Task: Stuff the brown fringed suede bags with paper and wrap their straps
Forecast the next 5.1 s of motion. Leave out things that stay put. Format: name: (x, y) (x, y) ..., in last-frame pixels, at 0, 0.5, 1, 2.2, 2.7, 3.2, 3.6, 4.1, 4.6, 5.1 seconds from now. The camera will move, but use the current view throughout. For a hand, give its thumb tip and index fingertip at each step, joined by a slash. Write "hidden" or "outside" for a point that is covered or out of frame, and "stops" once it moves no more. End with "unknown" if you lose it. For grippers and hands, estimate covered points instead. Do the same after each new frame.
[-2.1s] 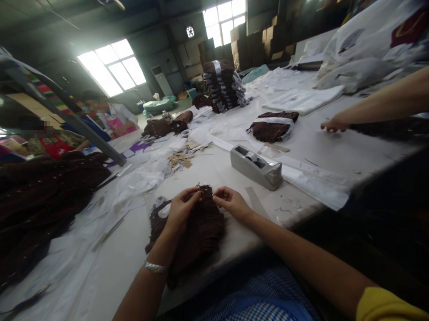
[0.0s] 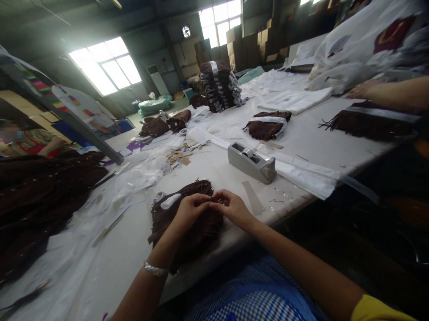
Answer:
left hand: (212, 203)/(212, 200) (213, 206)/(211, 199) (209, 203)/(208, 197) (212, 200)/(210, 191) (212, 198)/(209, 188) (212, 198)/(209, 180) (214, 197)/(212, 180) (221, 230)/(221, 214) (216, 213)/(213, 205) (211, 212)/(215, 210)
right hand: (211, 205)/(213, 200) (214, 200)/(216, 201) (215, 200)/(215, 202) (211, 205)/(210, 202) (213, 202)/(210, 197) (214, 206)/(210, 197) (214, 210)/(209, 196) (229, 193)/(227, 185) (216, 215)/(217, 211) (214, 209)/(215, 209)

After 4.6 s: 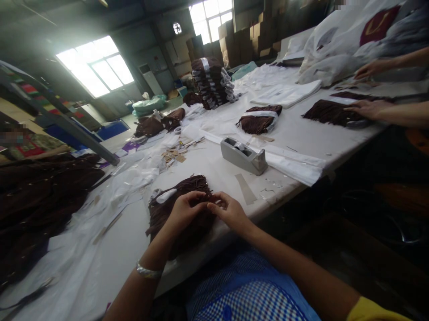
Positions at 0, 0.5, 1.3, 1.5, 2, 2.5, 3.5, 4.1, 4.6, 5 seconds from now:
brown fringed suede bag: (182, 214) (179, 215) (180, 214) (180, 213) (180, 212) (181, 214) (179, 212) (165, 219) (167, 219) (177, 217)
left hand: (209, 204)/(207, 196) (205, 202)/(208, 201) (196, 198)/(189, 180) (205, 224)/(207, 213) (208, 219)/(213, 212) (197, 198)/(197, 197) (188, 219)/(192, 211) (212, 242)/(217, 232) (140, 223)/(145, 216) (171, 206)/(167, 204)
right hand: (208, 205)/(210, 201) (207, 200)/(209, 200) (217, 197)/(219, 193) (214, 213)/(214, 213) (214, 215)/(214, 215) (217, 209)/(217, 206) (230, 190)/(228, 187) (177, 225)/(169, 225) (165, 188)/(162, 181) (160, 193)/(157, 188)

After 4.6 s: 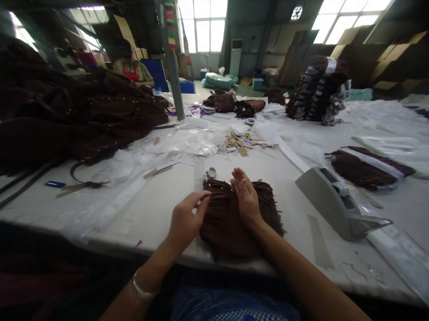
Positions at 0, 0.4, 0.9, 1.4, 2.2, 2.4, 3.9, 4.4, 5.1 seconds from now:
brown fringed suede bag: (240, 219) (243, 221) (246, 223) (244, 219) (246, 212) (250, 210) (246, 218) stops
left hand: (208, 201)/(212, 196) (231, 199)/(224, 193) (237, 195)/(235, 190) (190, 178)/(189, 186) (197, 207)/(190, 204) (217, 203)/(220, 196) (193, 209)/(191, 211) (189, 218)/(190, 222) (187, 215)/(190, 222)
right hand: (243, 181)/(238, 170) (238, 184)/(232, 174) (239, 185)/(232, 176) (237, 180)/(230, 173) (235, 182)/(227, 176) (236, 181)/(229, 175) (239, 180)/(229, 177) (238, 181)/(228, 178) (237, 182)/(227, 180)

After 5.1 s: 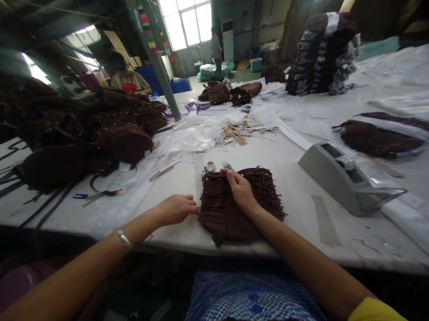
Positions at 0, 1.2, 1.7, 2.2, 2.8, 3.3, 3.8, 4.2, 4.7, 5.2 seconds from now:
left hand: (188, 209)/(192, 215) (204, 209)/(204, 208) (196, 208)/(195, 207) (206, 205)/(206, 194) (210, 194)/(208, 192) (207, 194)/(206, 190) (195, 195)/(195, 195) (206, 209)/(207, 210) (203, 204)/(203, 211) (209, 197)/(208, 197)
right hand: (228, 172)/(220, 171) (208, 207)/(202, 196) (210, 200)/(206, 199) (211, 195)/(206, 187) (211, 195)/(210, 195) (212, 193)/(211, 194) (218, 184)/(216, 181) (214, 191)/(209, 186) (211, 199)/(210, 201) (212, 197)/(210, 198)

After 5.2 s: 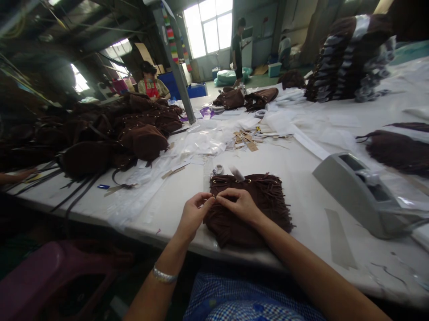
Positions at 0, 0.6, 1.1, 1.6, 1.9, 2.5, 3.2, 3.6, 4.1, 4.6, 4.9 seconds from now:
left hand: (215, 199)/(214, 198) (200, 195)/(201, 197) (217, 196)/(214, 194) (213, 192)/(210, 191) (221, 189)/(219, 189) (218, 190)/(217, 192) (213, 191)/(213, 190) (217, 188)/(216, 191) (216, 189)/(215, 193) (206, 186)/(206, 185) (220, 221)/(220, 212)
right hand: (218, 199)/(216, 200) (224, 190)/(222, 187) (227, 188)/(221, 182) (223, 189)/(220, 188) (221, 192)/(217, 190) (222, 190)/(220, 189) (222, 189)/(221, 189) (224, 188)/(221, 189) (220, 192)/(219, 190) (226, 186)/(226, 177) (222, 191)/(219, 177)

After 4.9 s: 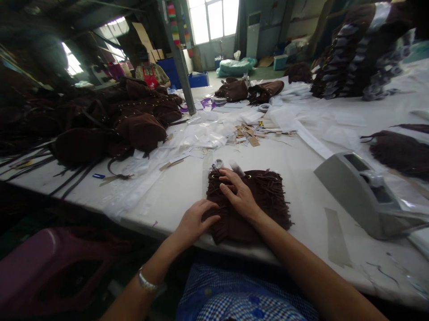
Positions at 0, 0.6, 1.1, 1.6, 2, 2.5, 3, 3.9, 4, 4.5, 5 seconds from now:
left hand: (219, 215)/(219, 207) (196, 213)/(194, 218) (193, 223)/(192, 228) (208, 222)/(214, 225) (197, 219)/(195, 218) (198, 232)/(203, 235) (212, 238)/(225, 232) (234, 241)/(239, 237) (220, 238)/(219, 241) (199, 228)/(205, 228) (198, 195)/(202, 188)
right hand: (222, 186)/(219, 171) (219, 187)/(215, 179) (220, 185)/(215, 182) (221, 184)/(215, 183) (221, 184)/(216, 183) (223, 184)/(217, 184) (222, 185)/(217, 186) (232, 177)/(221, 180) (234, 176)/(222, 179) (226, 184)/(219, 184) (219, 193)/(217, 194)

